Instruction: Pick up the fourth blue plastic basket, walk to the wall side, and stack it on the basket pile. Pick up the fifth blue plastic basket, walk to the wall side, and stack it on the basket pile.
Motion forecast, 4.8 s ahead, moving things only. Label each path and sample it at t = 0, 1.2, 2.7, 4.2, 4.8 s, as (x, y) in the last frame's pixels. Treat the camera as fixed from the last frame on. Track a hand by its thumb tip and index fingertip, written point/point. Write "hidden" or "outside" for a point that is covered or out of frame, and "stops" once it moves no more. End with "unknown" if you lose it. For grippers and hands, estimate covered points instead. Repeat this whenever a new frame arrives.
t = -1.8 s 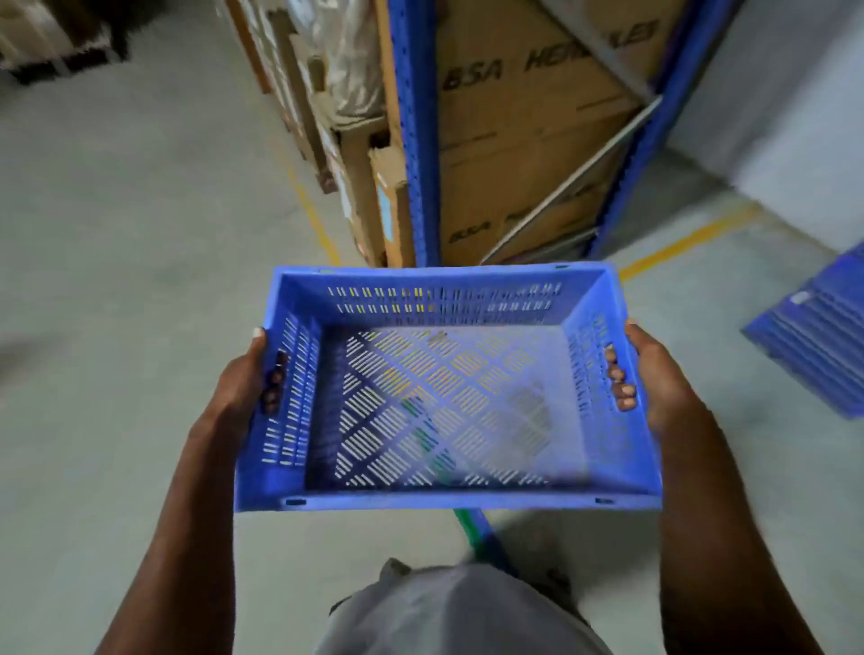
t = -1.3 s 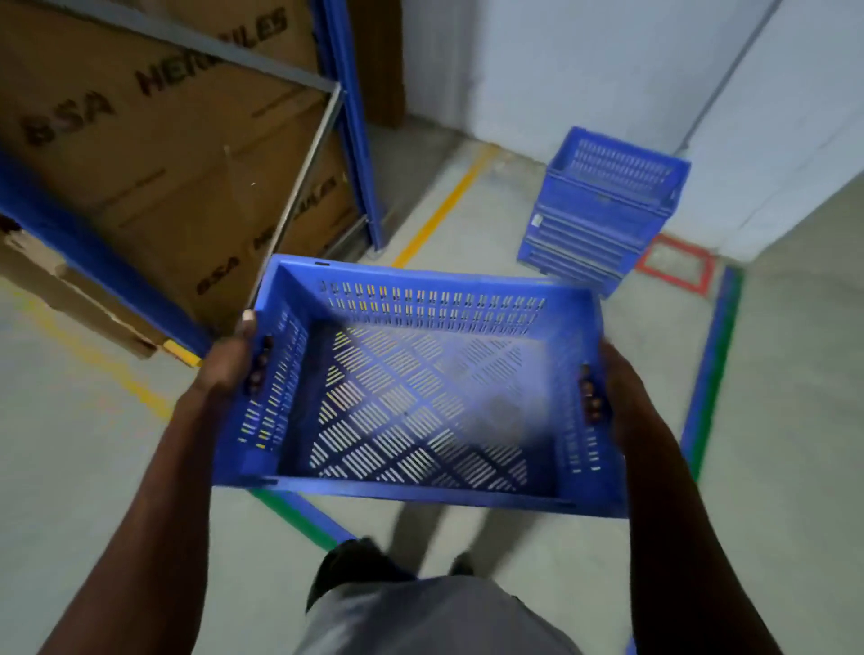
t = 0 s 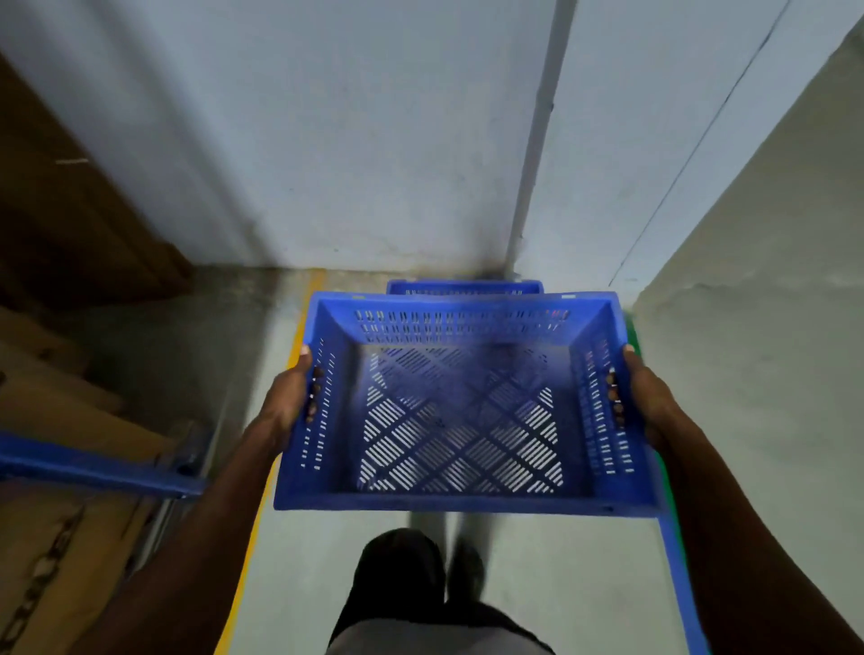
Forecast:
blue plastic basket with lattice bottom: (464, 402) (470, 302) (469, 286) stops
left hand: (306, 347)/(321, 377) (376, 268)/(386, 283) (657, 379)/(662, 399) unknown
right hand: (623, 344)/(612, 379) (562, 263)/(553, 287) (846, 654)/(799, 614) unknown

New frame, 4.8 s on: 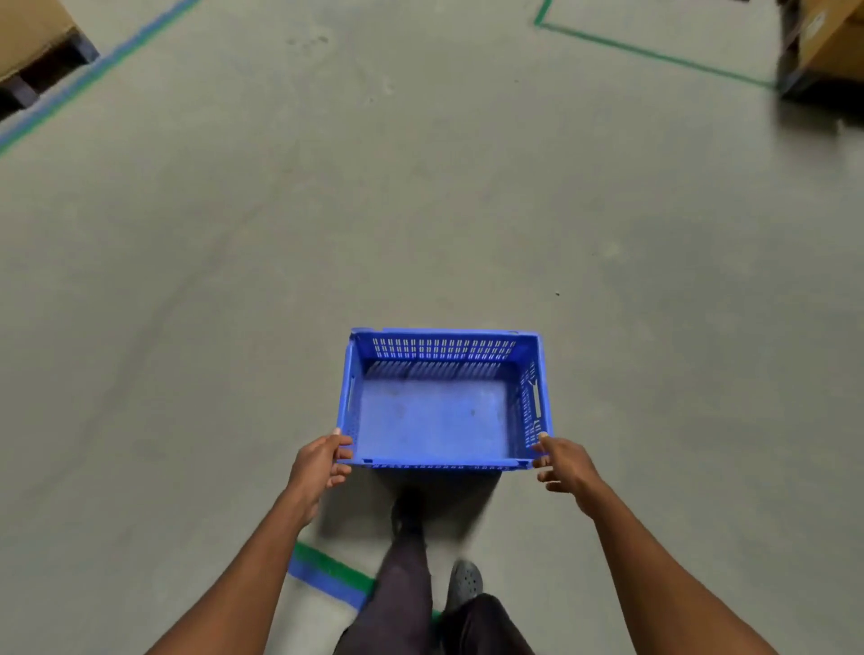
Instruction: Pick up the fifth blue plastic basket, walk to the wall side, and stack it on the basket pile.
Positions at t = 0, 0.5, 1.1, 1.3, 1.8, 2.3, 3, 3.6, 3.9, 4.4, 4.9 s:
blue plastic basket with solid bottom: (443, 400) (444, 400) (443, 400) (440, 400) (315, 489) outside hidden hidden hidden hidden hidden
left hand: (341, 433)/(352, 445) (348, 363)/(349, 386) (339, 360)/(346, 385) (299, 367)/(314, 395) (29, 621)/(103, 625) outside unknown
right hand: (543, 436)/(534, 454) (543, 375)/(543, 397) (541, 347)/(541, 378) (547, 328)/(549, 363) (410, 308)/(439, 347) outside unknown

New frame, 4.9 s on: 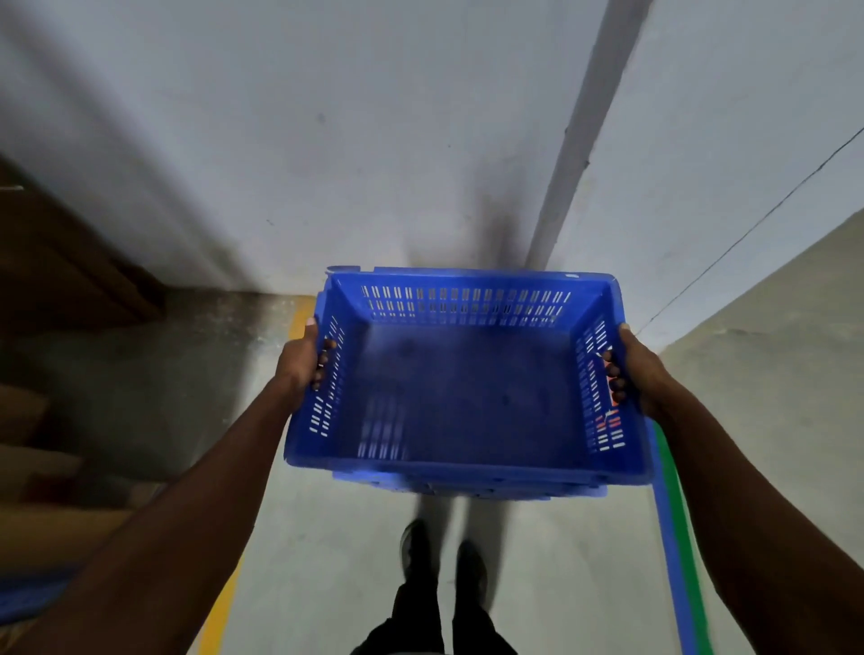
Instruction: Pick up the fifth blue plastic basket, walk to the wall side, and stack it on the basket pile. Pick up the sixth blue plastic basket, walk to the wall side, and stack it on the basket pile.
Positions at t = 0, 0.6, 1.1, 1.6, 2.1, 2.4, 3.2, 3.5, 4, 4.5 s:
blue plastic basket with solid bottom: (468, 378) (471, 382) (469, 387) (471, 386) (455, 392) stops
left hand: (312, 316)/(332, 350) (315, 319)/(334, 353) (312, 324)/(333, 356) (319, 332)/(324, 351) (338, 342)/(346, 350) (465, 406)/(473, 426) outside unknown
right hand: (621, 324)/(614, 361) (625, 329)/(614, 368) (624, 338)/(609, 375) (621, 346)/(615, 374) (654, 377)/(636, 398) (689, 547)/(645, 536) unknown

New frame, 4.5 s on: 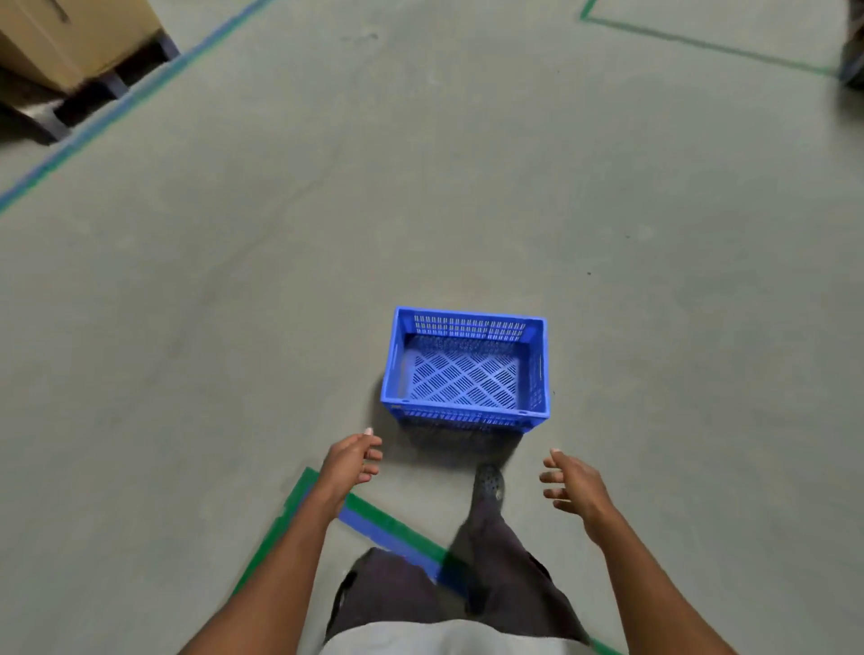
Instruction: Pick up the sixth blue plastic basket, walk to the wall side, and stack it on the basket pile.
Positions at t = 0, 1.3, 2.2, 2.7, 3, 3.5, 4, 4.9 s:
blue plastic basket with lattice bottom: (467, 367) (467, 362) (429, 266) (346, 329) (247, 491) outside hidden hidden
left hand: (371, 436)/(380, 449) (392, 325)/(397, 349) (265, 211)/(285, 249) (61, 400)/(133, 420) outside unknown
right hand: (555, 451)/(544, 469) (545, 338)/(539, 357) (574, 178)/(566, 218) (453, 161)/(468, 205) (286, 262)/(324, 300) outside unknown

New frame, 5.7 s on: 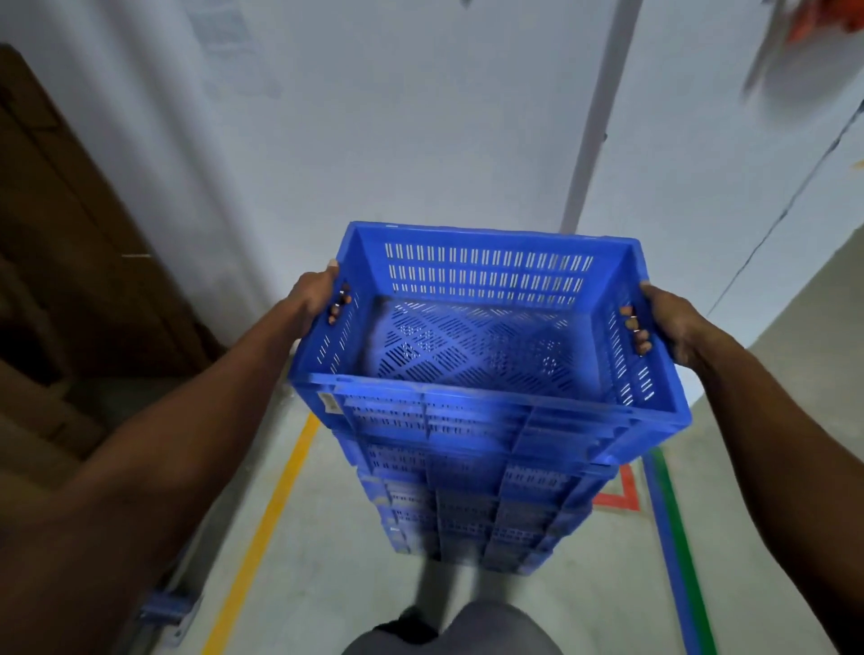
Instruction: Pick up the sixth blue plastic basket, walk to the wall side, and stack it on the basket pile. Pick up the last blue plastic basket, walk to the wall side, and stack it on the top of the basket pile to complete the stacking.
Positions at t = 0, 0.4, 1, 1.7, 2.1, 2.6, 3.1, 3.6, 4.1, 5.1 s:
left hand: (334, 261)/(347, 294) (346, 272)/(356, 301) (349, 268)/(361, 297) (378, 250)/(375, 260) (453, 291)/(463, 303) outside unknown
right hand: (643, 282)/(630, 316) (626, 295)/(616, 324) (632, 293)/(617, 322) (634, 287)/(641, 306) (687, 368)/(669, 372) outside unknown

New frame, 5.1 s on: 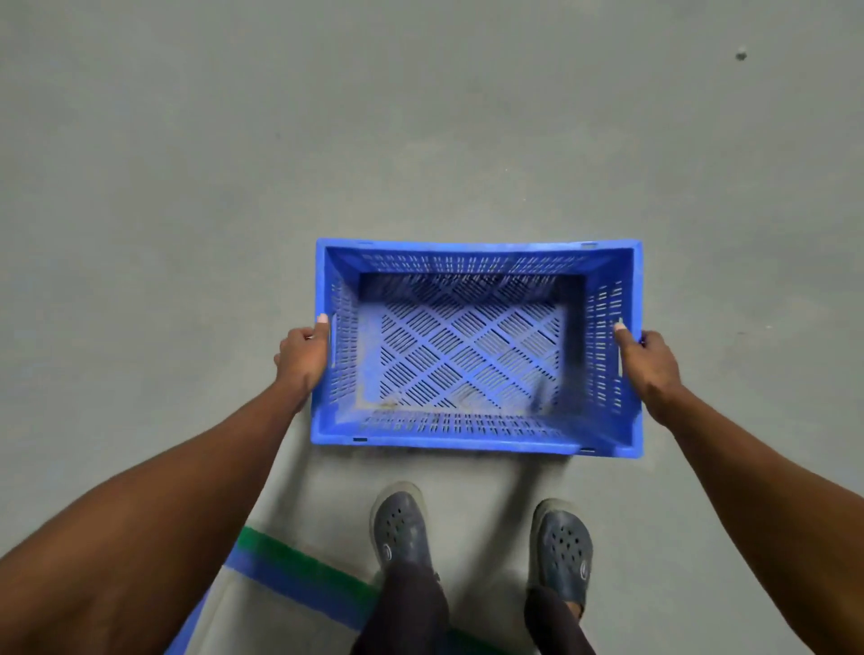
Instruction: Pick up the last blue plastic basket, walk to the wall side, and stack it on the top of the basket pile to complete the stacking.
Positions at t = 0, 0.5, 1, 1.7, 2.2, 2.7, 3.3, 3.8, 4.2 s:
blue plastic basket with lattice bottom: (477, 347) (481, 353) (446, 383) hidden hidden hidden hidden hidden hidden
right hand: (620, 327)/(624, 347) (648, 296)/(630, 336) unknown

